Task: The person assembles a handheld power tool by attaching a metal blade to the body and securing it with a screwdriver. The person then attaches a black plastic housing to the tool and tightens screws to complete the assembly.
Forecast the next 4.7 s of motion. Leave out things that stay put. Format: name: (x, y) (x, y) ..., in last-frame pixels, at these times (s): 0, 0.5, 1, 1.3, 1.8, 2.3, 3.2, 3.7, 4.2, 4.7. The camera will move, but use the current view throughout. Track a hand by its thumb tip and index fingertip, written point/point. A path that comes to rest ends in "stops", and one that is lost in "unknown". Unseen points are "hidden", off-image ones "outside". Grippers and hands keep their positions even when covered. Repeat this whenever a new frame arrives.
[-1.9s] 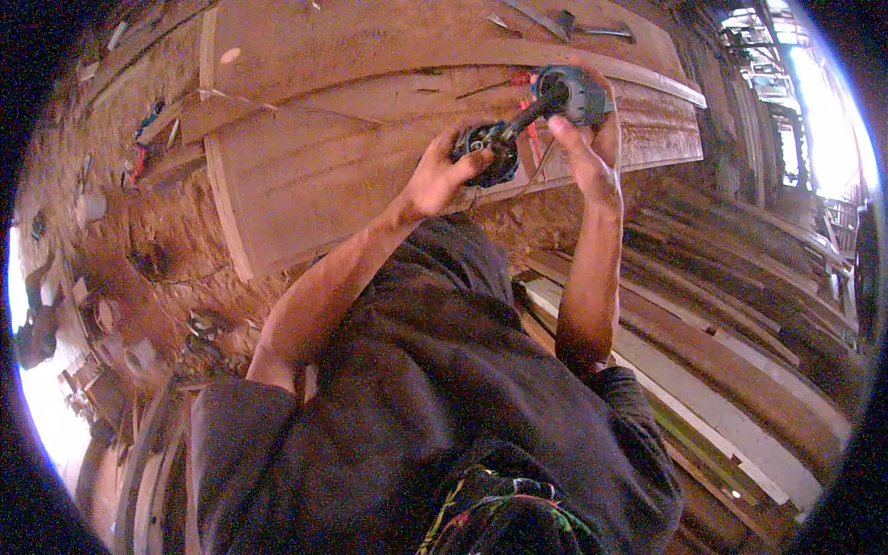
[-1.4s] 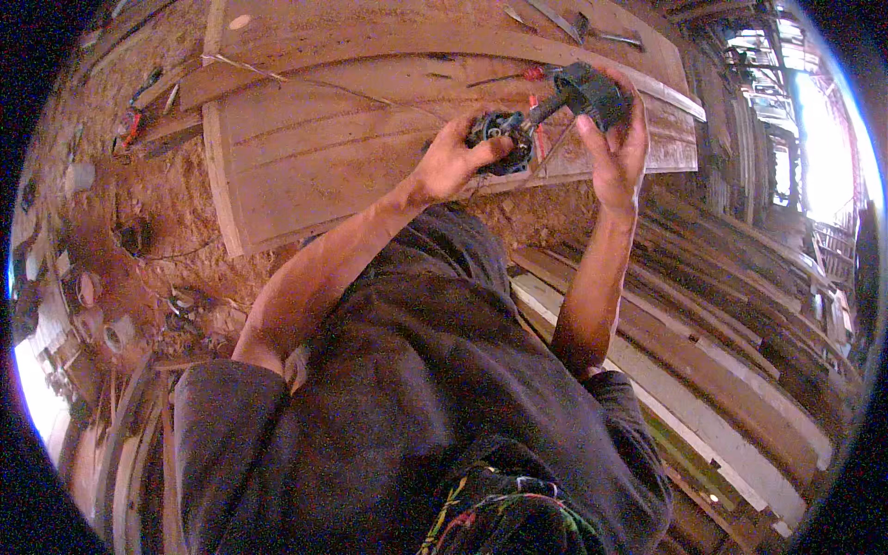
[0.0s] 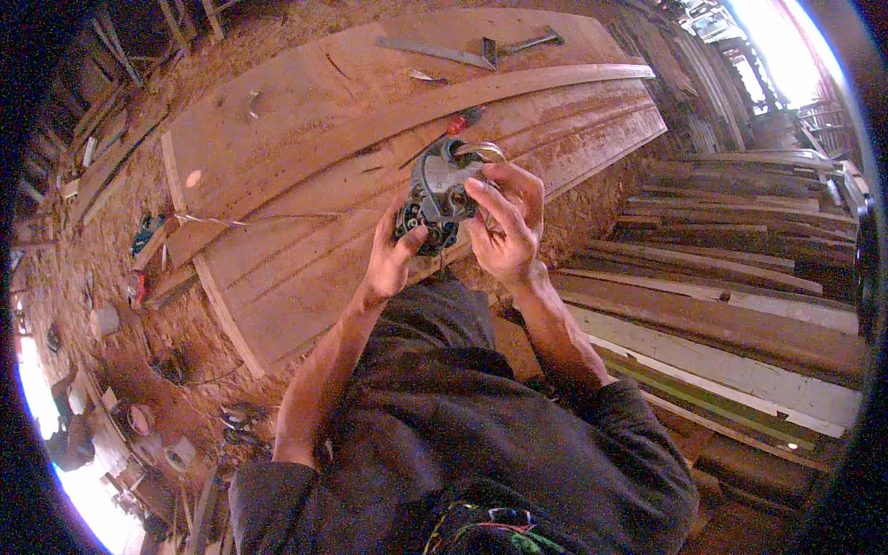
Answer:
black plastic housing cap: (450, 178) (424, 184) (456, 168) (456, 178) (449, 178) (433, 180) (455, 181) (448, 181) (460, 196) (450, 192)
left hand: (421, 230)/(419, 198) (421, 232)/(420, 199) (426, 230)/(415, 191) (420, 230)/(398, 173) (423, 231)/(432, 184) (428, 238)/(426, 183) (425, 234)/(433, 191) (419, 238)/(437, 194) (433, 251)/(451, 205) (418, 238)/(438, 199)
right hand: (465, 206)/(459, 184) (450, 204)/(428, 196) (474, 192)/(481, 155) (478, 205)/(469, 171) (466, 202)/(455, 184) (456, 209)/(444, 178) (435, 224)/(490, 166) (419, 222)/(471, 143) (443, 245)/(456, 150) (435, 242)/(459, 148)

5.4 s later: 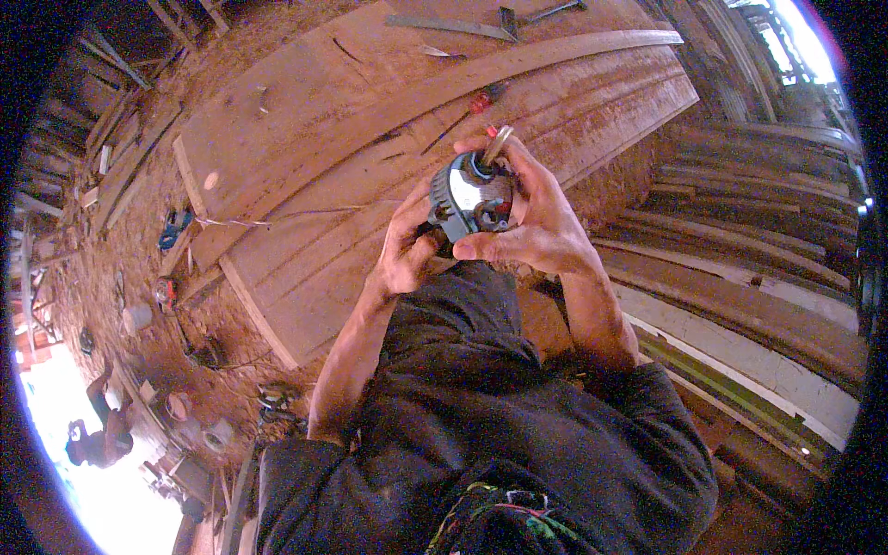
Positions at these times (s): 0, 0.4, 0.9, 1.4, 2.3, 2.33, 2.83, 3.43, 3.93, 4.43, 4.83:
corded trim router body: (436, 236) (437, 241) (428, 223) (435, 227) (432, 239) (432, 239) (419, 237) (420, 239) (418, 252) stops
black plastic housing cap: (472, 197) (468, 201) (470, 198) (465, 204) (458, 216) (457, 216) (448, 216) (451, 210) (450, 221) (447, 226) (449, 229)
left hand: (439, 242)/(461, 201) (438, 239)/(456, 203) (446, 237)/(433, 184) (445, 230)/(431, 196) (438, 232)/(426, 206) (437, 232)/(425, 207) (428, 228)/(425, 220) (429, 235)/(427, 230) (431, 242)/(424, 245) (434, 264)/(404, 223) (433, 258)/(424, 256)
right hand: (454, 250)/(462, 149) (460, 256)/(453, 159) (456, 242)/(474, 152) (477, 232)/(479, 160) (468, 250)/(478, 172) (466, 250)/(477, 172) (460, 251)/(468, 180) (460, 245)/(477, 173) (455, 258)/(467, 183) (450, 265)/(459, 184) (453, 269)/(454, 184)

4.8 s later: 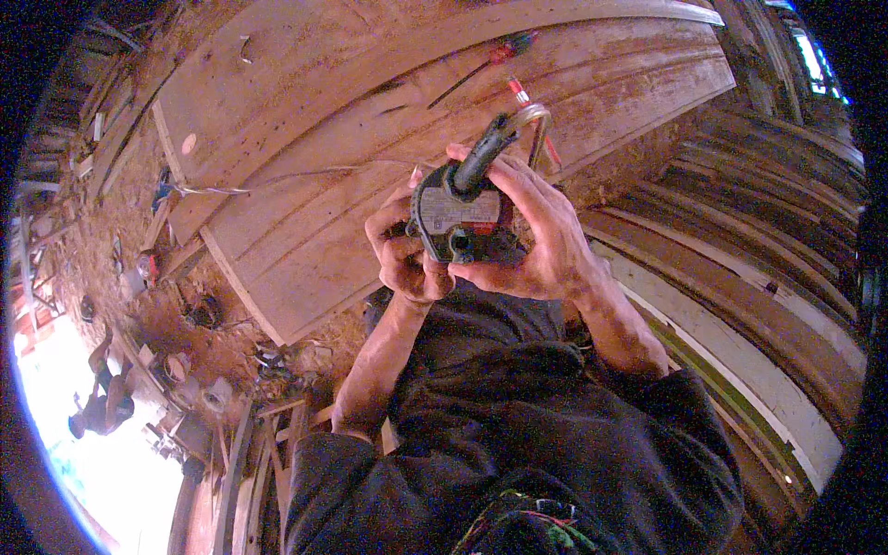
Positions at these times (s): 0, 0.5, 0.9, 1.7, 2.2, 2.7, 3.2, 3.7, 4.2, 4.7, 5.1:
corded trim router body: (413, 233) (407, 229) (420, 226) (420, 226) (417, 224) (408, 222) (409, 218) (434, 222) (439, 215) (446, 225) (449, 229)
black plastic housing cap: (461, 212) (456, 213) (460, 209) (464, 209) (465, 202) (471, 197) (470, 202) (467, 193) (455, 176) (457, 174) (459, 183)
left hand: (437, 244)/(427, 239) (434, 250)/(428, 236) (442, 248)/(437, 228) (437, 254)/(413, 200) (434, 262)/(425, 165) (489, 238)/(452, 158) (480, 245)/(444, 156) (469, 263)/(440, 156) (450, 217)/(430, 148) (452, 215)/(437, 143) (458, 223)/(440, 144)
right hand: (462, 262)/(471, 153) (455, 265)/(463, 157) (465, 255)/(470, 153) (468, 258)/(471, 156) (468, 253)/(477, 152) (467, 261)/(487, 139) (471, 265)/(495, 147) (465, 236)/(488, 141) (469, 229)/(470, 145) (483, 176)/(468, 149) (477, 178)/(447, 180)

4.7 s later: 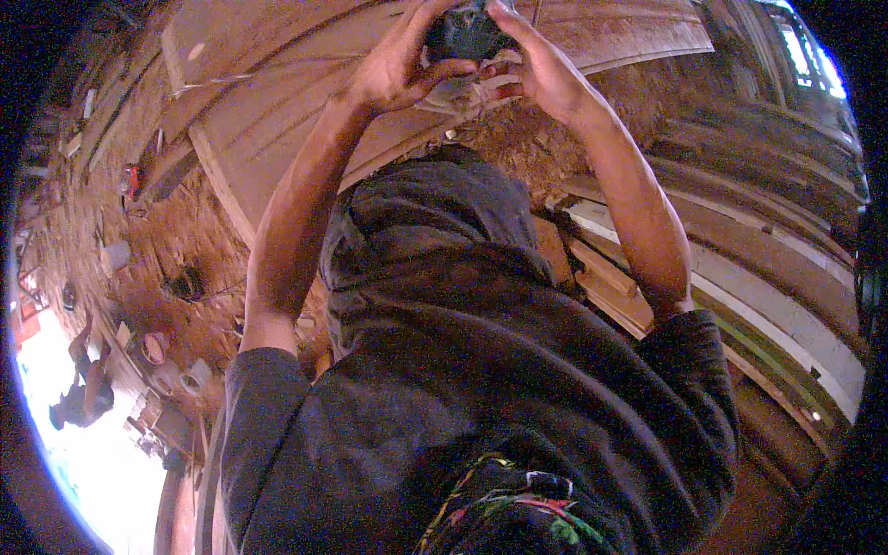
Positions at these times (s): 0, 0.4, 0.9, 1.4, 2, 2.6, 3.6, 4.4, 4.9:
corded trim router body: (455, 78) (460, 75) (462, 66) (465, 69) (468, 68) (450, 47) (465, 108) (478, 114) (441, 60)
black plastic housing cap: (468, 28) (472, 29) (476, 26) (475, 33) (477, 27) (477, 33) (517, 138) (537, 136) (492, 53)
left hand: (460, 73)/outside (467, 73)/outside (440, 7)/(442, 1) (452, 5)/(464, 2) (454, 7)/(467, 0) (467, 21)/(459, 10) (476, 66)/(454, 29) (473, 53)/(459, 33) (478, 40)/(462, 25)
right hand: (495, 17)/(477, 16) (490, 12)/(458, 32) (497, 12)/(461, 41) (494, 15)/(468, 26) (493, 20)/(471, 39) (507, 32)/(479, 58) (531, 206)/(518, 199) (553, 230)/(549, 218) (534, 71)/(508, 91)

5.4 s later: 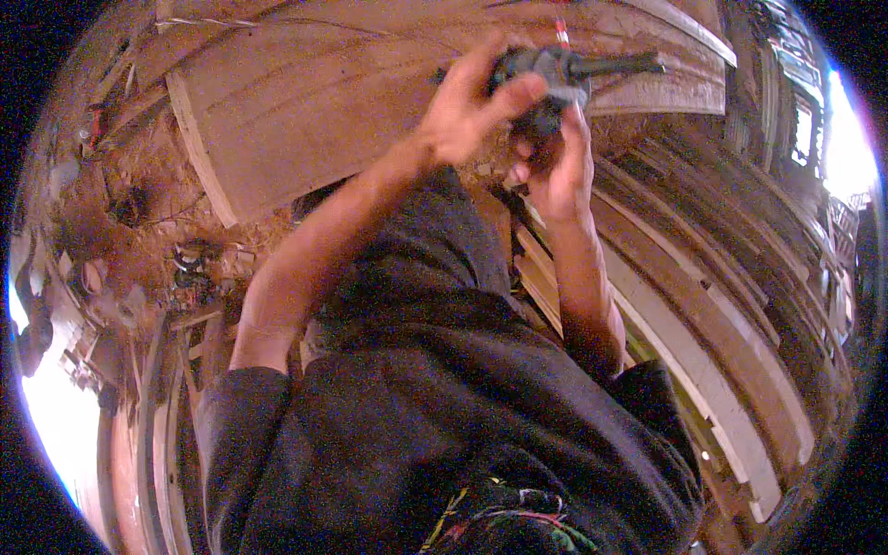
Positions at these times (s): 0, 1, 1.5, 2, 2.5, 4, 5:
corded trim router body: (499, 86) (511, 98) (504, 102) (503, 82) (528, 53) (663, 272) (668, 223)
black plastic housing cap: (545, 86) (539, 70) (536, 71) (535, 46) (562, 2) (678, 174) (694, 175)
left hand: (538, 84)/(528, 64) (520, 25)/(528, 33) (508, 122)/(521, 38) (498, 89)/(527, 20) (543, 38)/outside (697, 249)/(684, 139) (708, 239)/(626, 198)
right hand: (573, 105)/(532, 106) (570, 76)/(533, 77) (564, 83)/(529, 72) (573, 57)/(537, 60) outside/(566, 23) (699, 210)/(647, 128) (705, 196)/(673, 148)

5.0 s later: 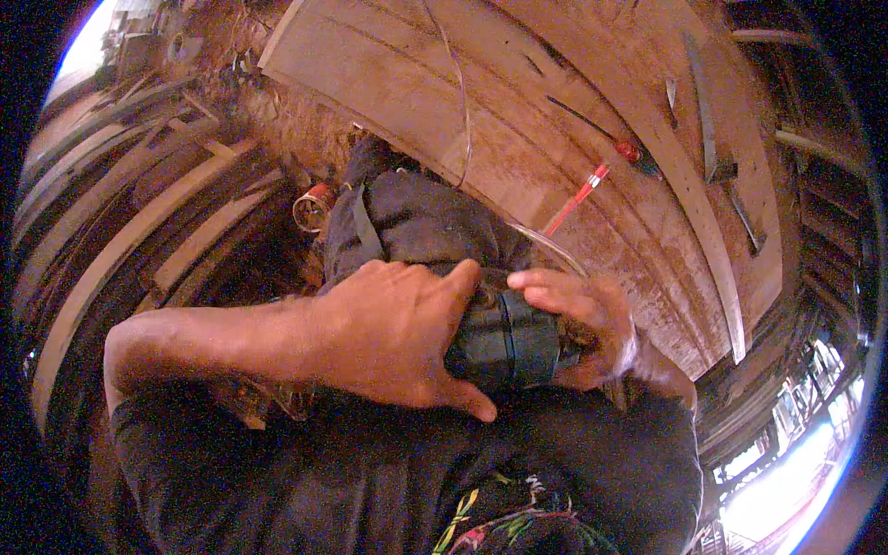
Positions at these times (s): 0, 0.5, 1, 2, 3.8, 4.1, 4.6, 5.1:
corded trim router body: (455, 350) (464, 358) (483, 333) (459, 324) (443, 300) (444, 308) (459, 316) (467, 309)
black plastic housing cap: (533, 344) (532, 359) (544, 325) (514, 329) (501, 305) (497, 316) (508, 320) (515, 312)
left hand: (479, 405)/(444, 293) (469, 416)/(460, 301) (473, 375)/(463, 283) (488, 385)/(461, 260) (490, 366)/(468, 250) (490, 376)/(468, 259) (503, 381)/(475, 260) (508, 374)/(474, 254)
right hand: (534, 379)/(525, 293) (538, 388)/(529, 324) (518, 388)/(524, 282) (506, 368)/(501, 322) (589, 181)/(590, 168) (552, 338)/(562, 325) (541, 340)/(551, 333) (543, 325)/(557, 307)

